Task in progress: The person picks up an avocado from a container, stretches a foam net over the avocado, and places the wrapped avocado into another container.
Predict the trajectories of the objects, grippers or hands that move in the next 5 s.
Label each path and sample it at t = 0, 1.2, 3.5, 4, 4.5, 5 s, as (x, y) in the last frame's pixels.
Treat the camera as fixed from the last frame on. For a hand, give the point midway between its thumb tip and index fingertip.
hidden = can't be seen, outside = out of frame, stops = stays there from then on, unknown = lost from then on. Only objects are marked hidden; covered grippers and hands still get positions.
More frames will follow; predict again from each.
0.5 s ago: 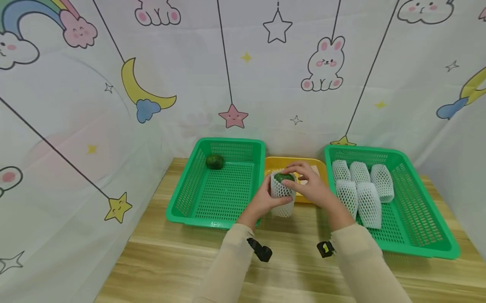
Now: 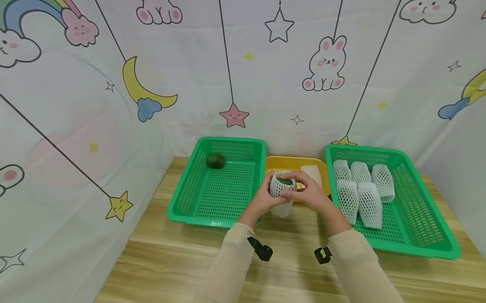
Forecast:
white foam net: (282, 194) (283, 181) (392, 204) stops
green avocado: (216, 161) (216, 161) (216, 161) (216, 161) (220, 161) (219, 174)
right hand: (277, 183) (283, 166) (358, 176) (328, 195) stops

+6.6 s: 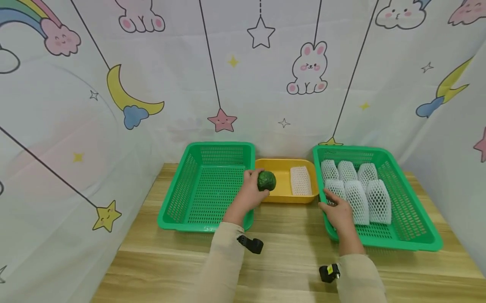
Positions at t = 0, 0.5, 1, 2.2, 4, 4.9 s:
green avocado: (266, 181) (284, 200) (289, 215) (283, 218) stops
white foam net: (301, 180) (301, 180) (301, 180) (301, 180) (272, 187) (265, 190)
left hand: (262, 179) (279, 197) (282, 212) (245, 192) (254, 185) (268, 189)
right hand: (317, 195) (318, 194) (317, 194) (303, 181) unknown

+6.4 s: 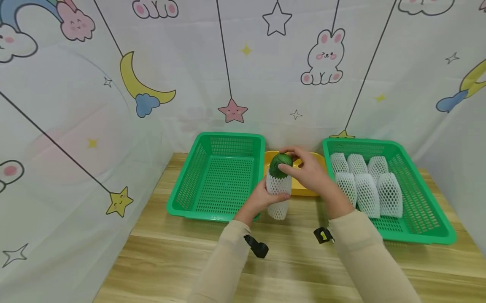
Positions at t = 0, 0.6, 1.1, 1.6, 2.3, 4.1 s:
green avocado: (281, 166) (277, 180) (285, 166) (280, 177) (282, 179) hidden
white foam net: (279, 193) (277, 196) (282, 176) (281, 177) (283, 179) (380, 220)
right hand: (274, 160) (270, 177) (281, 157) (279, 165) (284, 165) (373, 211)

